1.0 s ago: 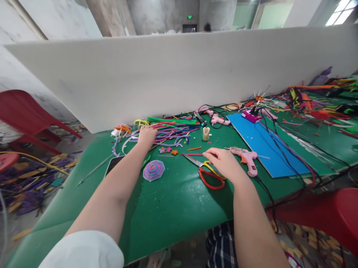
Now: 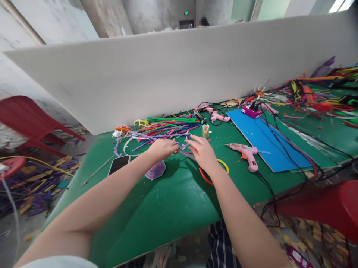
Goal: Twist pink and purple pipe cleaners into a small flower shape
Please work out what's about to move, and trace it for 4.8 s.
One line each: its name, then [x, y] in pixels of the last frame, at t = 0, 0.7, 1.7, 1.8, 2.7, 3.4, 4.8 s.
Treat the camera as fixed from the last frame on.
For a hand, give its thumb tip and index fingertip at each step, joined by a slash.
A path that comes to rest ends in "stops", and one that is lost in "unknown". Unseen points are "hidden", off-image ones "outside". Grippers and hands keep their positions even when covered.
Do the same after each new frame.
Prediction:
pink pipe cleaner: [189, 152] [187, 152] [197, 153] [197, 153] [169, 155] [165, 158] [163, 184]
purple pipe cleaner: [182, 150] [182, 162] hidden hidden [115, 190] [126, 193] [93, 212]
left hand: [174, 148]/[177, 149] [172, 156]/[177, 154] [163, 134]/[162, 128] [164, 133]/[163, 132] [149, 171]/[153, 182] [156, 178]/[161, 180] [151, 186]/[157, 181]
right hand: [190, 147]/[186, 141] [189, 152]/[191, 156] [205, 152]/[204, 151] [205, 152]/[204, 153] [160, 164]/[163, 163] [158, 166]/[162, 166] [158, 181]/[160, 184]

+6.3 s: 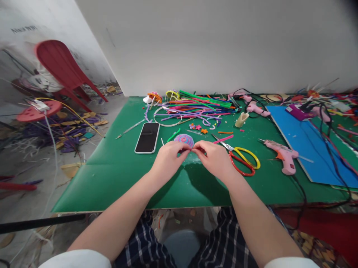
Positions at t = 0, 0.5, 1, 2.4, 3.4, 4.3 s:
pink pipe cleaner: [215, 142] [201, 123] [195, 148] [191, 149] stops
purple pipe cleaner: hidden [172, 170] [174, 171] hidden [161, 147] hidden
right hand: [195, 150]/[193, 150] [203, 150]/[194, 145] [197, 150]/[192, 148] stops

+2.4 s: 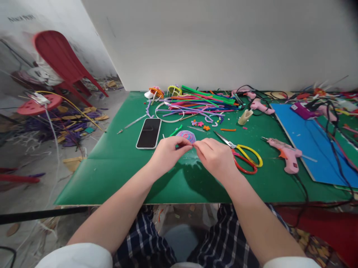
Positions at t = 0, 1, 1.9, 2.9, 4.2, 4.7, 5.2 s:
pink pipe cleaner: [194, 145] [197, 146] [195, 146] [196, 146] [198, 156] [198, 145] [200, 152]
left hand: [193, 146]/[192, 148] [191, 150]/[193, 147] [194, 146]/[193, 149] [194, 144]/[194, 152] [196, 157]/[193, 163] [196, 146]/[194, 155] [197, 154]/[197, 157]
right hand: [198, 147]/[195, 147] [198, 147]/[195, 148] [199, 148]/[196, 146] [202, 146]/[197, 144] [199, 152]/[198, 157] [200, 151]/[195, 146] [201, 151]/[201, 155]

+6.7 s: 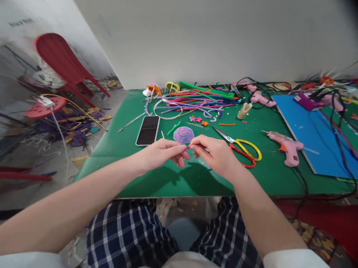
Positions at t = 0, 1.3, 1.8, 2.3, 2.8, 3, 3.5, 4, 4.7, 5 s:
pink pipe cleaner: [190, 147] [184, 157] [183, 161] [181, 159] [180, 162] [181, 155] [181, 157] [181, 164] [178, 164] [177, 164]
purple pipe cleaner: hidden [149, 174] [148, 178] [148, 182] [167, 165] [173, 159] [148, 181] hidden hidden hidden
left hand: [187, 147]/[189, 159] [184, 159]/[181, 174] [178, 161]/[171, 166] [180, 162]/[180, 173] [174, 165]/[169, 168] [176, 164]/[177, 172] [179, 157]/[179, 170] [177, 165]/[175, 177] [175, 168]/[170, 173] [176, 166]/[174, 175]
right hand: [194, 147]/[190, 151] [188, 157]/[185, 160] [181, 160]/[185, 164] [184, 158]/[182, 162] [180, 162]/[182, 165] [185, 154]/[183, 159] [183, 158]/[179, 161] [181, 164]/[182, 167] [180, 165]/[179, 167] [181, 165]/[177, 166]

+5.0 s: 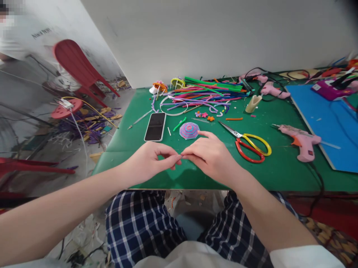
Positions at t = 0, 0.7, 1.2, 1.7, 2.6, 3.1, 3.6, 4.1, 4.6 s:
pink pipe cleaner: [183, 156] [184, 162] [183, 151] [183, 157] [182, 157] [183, 158] [184, 157] [201, 132] [210, 118]
purple pipe cleaner: hidden [139, 157] hidden hidden [138, 148] [140, 144] [139, 145] [172, 143] [187, 157]
left hand: [182, 159]/[180, 167] [179, 167]/[178, 170] [177, 156]/[175, 160] [182, 162]/[181, 166] [175, 157]/[174, 157] [175, 158]/[178, 156] [175, 158]/[177, 158] [185, 141]/[184, 144] [203, 136]/[202, 139]
right hand: [186, 157]/[183, 159] [185, 161]/[186, 166] [186, 154]/[182, 153] [186, 157]/[184, 160] [185, 158]/[184, 160] [184, 159]/[186, 163] [186, 158]/[189, 163] [215, 125]/[212, 128] [201, 134]/[200, 135]

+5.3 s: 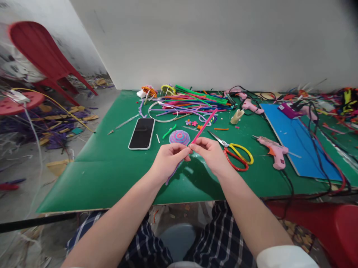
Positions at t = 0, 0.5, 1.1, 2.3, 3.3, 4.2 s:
pink pipe cleaner: [204, 128] [222, 120] [237, 117] [229, 115] [204, 145] [195, 142]
purple pipe cleaner: [175, 170] [194, 148] [199, 143] [198, 149] [180, 180] [174, 189]
left hand: [192, 149]/[191, 154] [193, 151]/[193, 155] [187, 151]/[187, 152] [193, 157]/[195, 160] [198, 165]/[199, 169] [188, 153]/[190, 157]
right hand: [190, 146]/[191, 147] [207, 133]/[206, 135] [221, 126]/[221, 127] [213, 130]/[212, 131] [212, 131]/[211, 132] [201, 137]/[200, 138]

